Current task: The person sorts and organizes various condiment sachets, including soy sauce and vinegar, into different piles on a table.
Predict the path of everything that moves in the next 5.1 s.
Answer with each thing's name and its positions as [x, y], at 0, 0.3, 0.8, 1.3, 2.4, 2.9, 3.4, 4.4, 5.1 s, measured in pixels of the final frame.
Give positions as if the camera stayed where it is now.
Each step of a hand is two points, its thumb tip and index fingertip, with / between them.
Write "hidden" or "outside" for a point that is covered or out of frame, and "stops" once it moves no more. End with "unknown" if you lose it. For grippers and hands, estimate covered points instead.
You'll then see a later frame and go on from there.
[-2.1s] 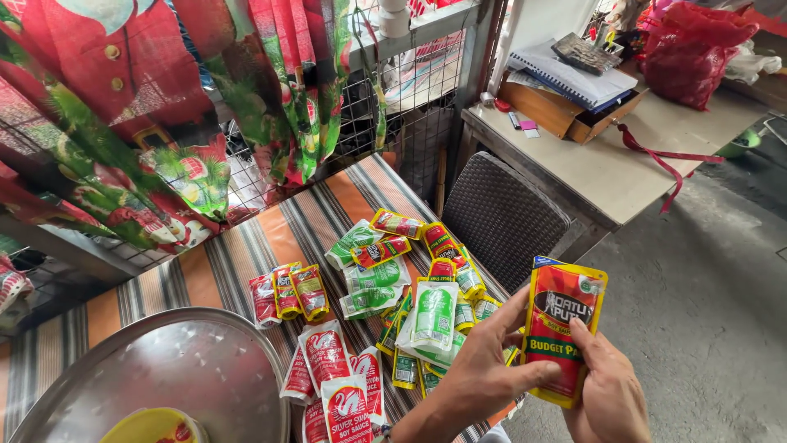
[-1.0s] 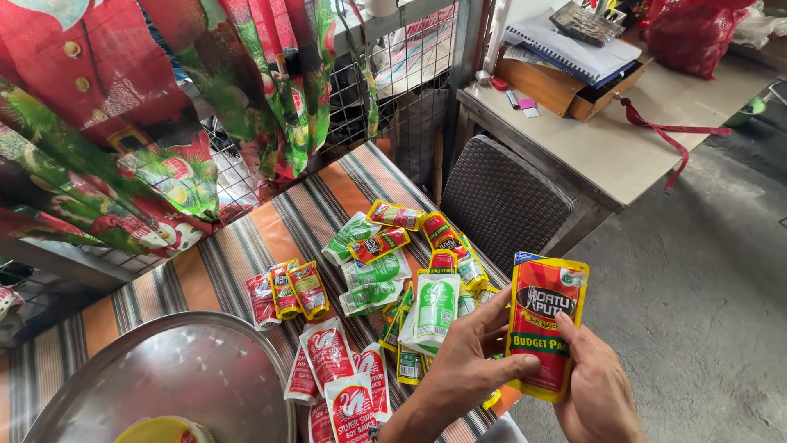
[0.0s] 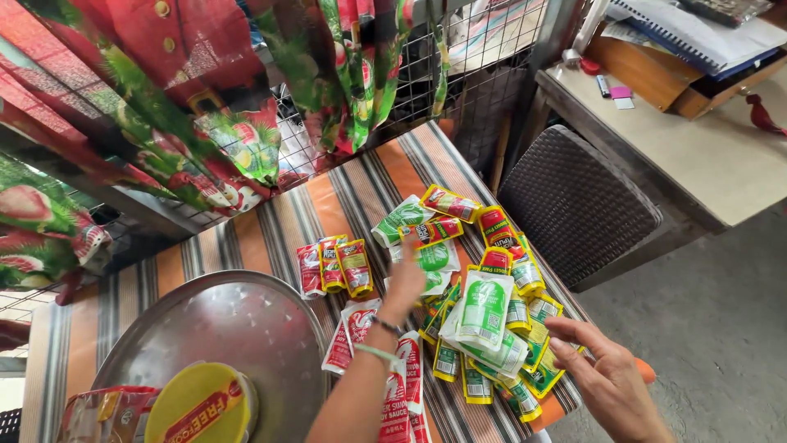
red and yellow Datu Puti soy sauce sachet: [409, 252] [354, 263] [370, 260] stops
red and yellow Datu Puti soy sauce sachet: [433, 230] [433, 230] [425, 232] [472, 229] [564, 350] [543, 325] [561, 331] [550, 326] [546, 291]
left hand: [415, 275]/[406, 236] [385, 272]/[363, 255] [450, 255]/[436, 228] [459, 240]/[468, 230] [520, 345]/[517, 315] [566, 385]/[548, 298] [536, 362]/[574, 325] [530, 364]/[565, 331] [532, 344]/[561, 305]
right hand: [556, 344]/[547, 326] [556, 347]/[546, 332] [539, 356]/[536, 347] [538, 344]/[526, 346] [571, 335]/[556, 320] [582, 331]/[552, 307] [604, 329]/[591, 304] [603, 329]/[584, 306] [614, 324]/[609, 271]

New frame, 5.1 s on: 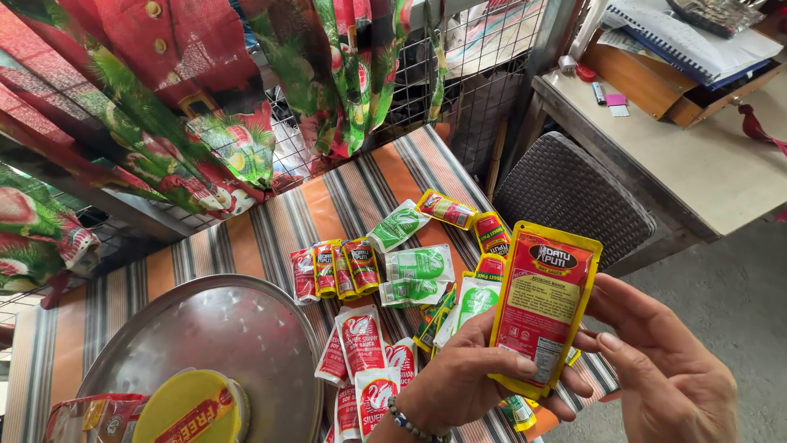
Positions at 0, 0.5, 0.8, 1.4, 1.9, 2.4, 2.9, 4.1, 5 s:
red and yellow Datu Puti soy sauce sachet: [545, 308] [450, 269] [351, 260] [364, 273] stops
red and yellow Datu Puti soy sauce sachet: [448, 210] [448, 210] [448, 210] [446, 207] [459, 196] [530, 248] [553, 230] [554, 296] [586, 320]
green and white Silver Swan vinegar sachet: [398, 226] [398, 226] [398, 226] [398, 226] [398, 226] [398, 226] [410, 226] [438, 219] [438, 219]
left hand: [531, 361]/[560, 320] [460, 300]/[450, 257] [364, 292]/[346, 258] [464, 231]/[459, 219] [452, 212]/[449, 213] [452, 268]/[452, 263] [427, 241]/[400, 229] [489, 289]/[488, 276] [551, 371]/[555, 307]
right hand: [614, 339]/[609, 283] [552, 318]/[547, 283] [540, 321]/[528, 301] [557, 337]/[548, 325] [547, 301]/[532, 302] [523, 268]/[505, 261] [552, 267]/[513, 258] [565, 319]/[553, 282] [600, 321]/[583, 295]

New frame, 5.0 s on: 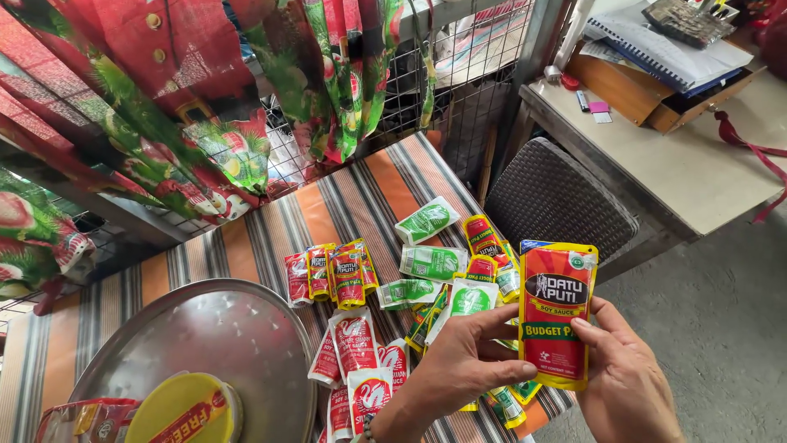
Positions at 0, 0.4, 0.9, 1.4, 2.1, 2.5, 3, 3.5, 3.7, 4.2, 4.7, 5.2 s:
red and yellow Datu Puti soy sauce sachet: [555, 315] [545, 315] [410, 268] [331, 268] [325, 283] stops
red and yellow Datu Puti soy sauce sachet: [482, 268] [482, 268] [482, 268] [482, 268] [471, 266] [478, 265] [498, 300] [528, 307] [538, 311] [542, 343] [581, 378] [582, 378]
left hand: [533, 371]/[538, 307] [546, 385]/[527, 290] [426, 278]/[411, 242] [353, 277]/[333, 260] [473, 273]/[460, 261] [456, 267]/[432, 239] [524, 369]/[491, 304] [555, 397]/[493, 285] [569, 395]/[506, 278] [552, 375]/[557, 316] [559, 378]/[591, 351] [567, 397]/[589, 361]
right hand: [583, 321]/[567, 296] [572, 321]/[559, 301] [520, 332]/[508, 310] [541, 324]/[526, 310] [526, 325]/[512, 319] [506, 305]/[482, 305] [528, 292]/[519, 279] [568, 284]/[559, 272] [572, 289]/[569, 276] [583, 323]/[593, 281] [605, 342]/[605, 328] [635, 337]/[625, 329]

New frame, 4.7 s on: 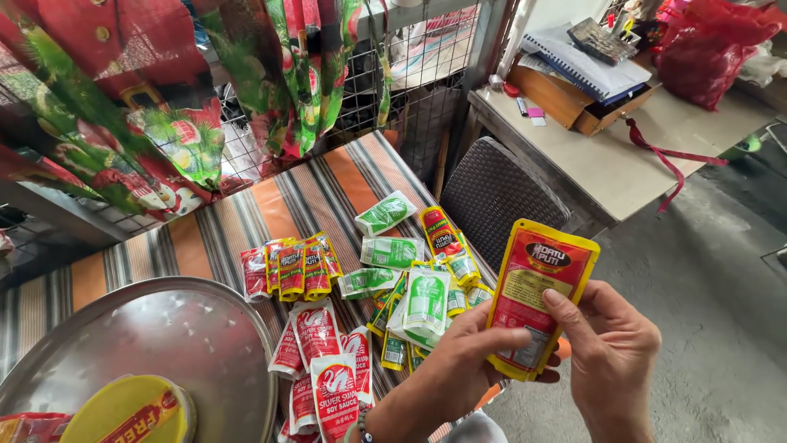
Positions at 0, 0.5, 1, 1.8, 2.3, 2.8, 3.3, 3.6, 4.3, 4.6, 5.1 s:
red and yellow Datu Puti soy sauce sachet: [539, 300] [541, 301] [385, 251] [277, 251] stops
red and yellow Datu Puti soy sauce sachet: [440, 233] [440, 233] [440, 233] [442, 240] [421, 232] [480, 268] [510, 269] [525, 272] [523, 284] [526, 292] [528, 299]
left hand: [518, 329]/[543, 307] [526, 345]/[542, 316] [392, 270]/[387, 243] [434, 246]/[431, 235] [443, 249]/[442, 245] [466, 251]/[473, 243] [518, 314]/[508, 253] [529, 330]/[523, 260] [531, 301]/[537, 299] [522, 307]/[537, 287] [512, 295]/[537, 290]
right hand: [554, 298]/[553, 287] [577, 292]/[569, 287] [522, 304]/[508, 291] [516, 309]/[507, 304] [530, 315]/[523, 313] [497, 293]/[489, 281] [543, 295]/[521, 284] [558, 302]/[534, 290] [515, 336]/[536, 295] [552, 329]/[559, 303] [567, 331]/[567, 307]

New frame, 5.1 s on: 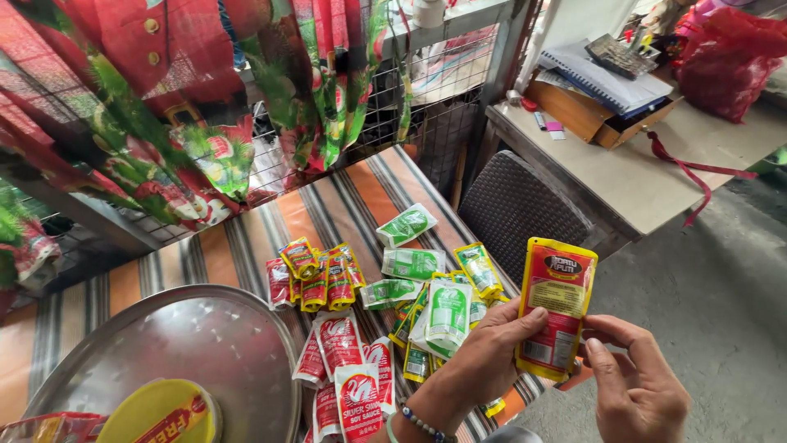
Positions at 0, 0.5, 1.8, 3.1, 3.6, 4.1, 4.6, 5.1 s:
red and yellow Datu Puti soy sauce sachet: [555, 310] [409, 269] [337, 271] stops
green and white Silver Swan vinegar sachet: [406, 225] [406, 225] [406, 225] [406, 226] [453, 247] [522, 298] [515, 305] [528, 313]
green and white Silver Swan vinegar sachet: [413, 263] [413, 263] [413, 263] [413, 263] [413, 263] [411, 267] [409, 271] [454, 261]
green and white Silver Swan vinegar sachet: [391, 293] [391, 293] [396, 302] [472, 318] [480, 304] [486, 287] stops
green and yellow vinegar sachet: [508, 366] [508, 366] [517, 353] [467, 360] [480, 340] [481, 325] stops
left hand: [539, 307]/[564, 302] [419, 286]/[417, 249] [426, 283]/[425, 281] [389, 245]/[386, 243] [438, 273]/[442, 276] [446, 280]/[448, 282] [412, 269]/[410, 256] [448, 251]/[461, 254]
right hand: [595, 344]/[596, 320] [522, 348]/[517, 328] [509, 374]/[507, 374] [487, 356]/[490, 355] [503, 321]/[515, 335] [510, 301]/[500, 300] [515, 302]/[499, 307] [530, 309]/[517, 313]

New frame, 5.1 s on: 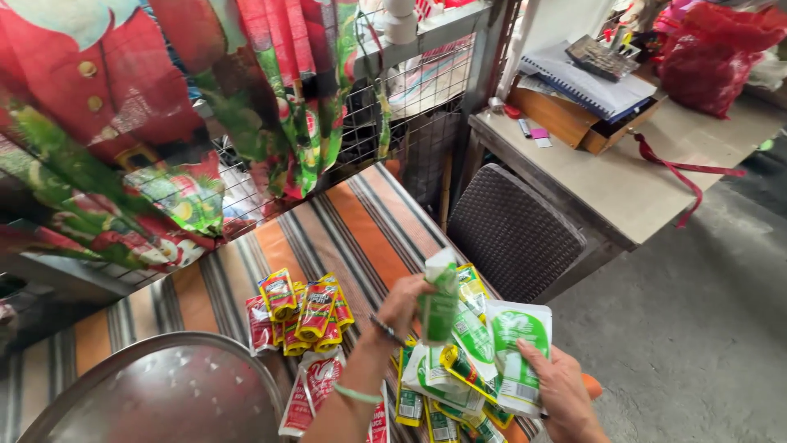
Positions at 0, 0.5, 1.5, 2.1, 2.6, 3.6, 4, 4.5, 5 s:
green and white Silver Swan vinegar sachet: [520, 354] [532, 379] [507, 350] [508, 361] [522, 380] [526, 379] [527, 378] [510, 376] [511, 375]
green and white Silver Swan vinegar sachet: [439, 297] [476, 366] [493, 424] [499, 418] [483, 392] [488, 403] [491, 362] [425, 297] [384, 263]
left hand: [433, 284]/[447, 285] [488, 370]/[485, 334] [465, 388]/[486, 390] [478, 397]/[490, 393] [455, 366]/[475, 362] [477, 345]/[536, 391] [485, 350]/[495, 338] [431, 303]/[426, 290] [399, 276]/[367, 256]
right hand: [524, 343]/[511, 345] [528, 371]/[515, 371] [483, 373]/[488, 360] [499, 378]/[514, 364] [519, 391]/[508, 388] [505, 414]/[505, 401] [523, 384]/[509, 374] [518, 377]/[508, 366] [516, 380]/[509, 370]

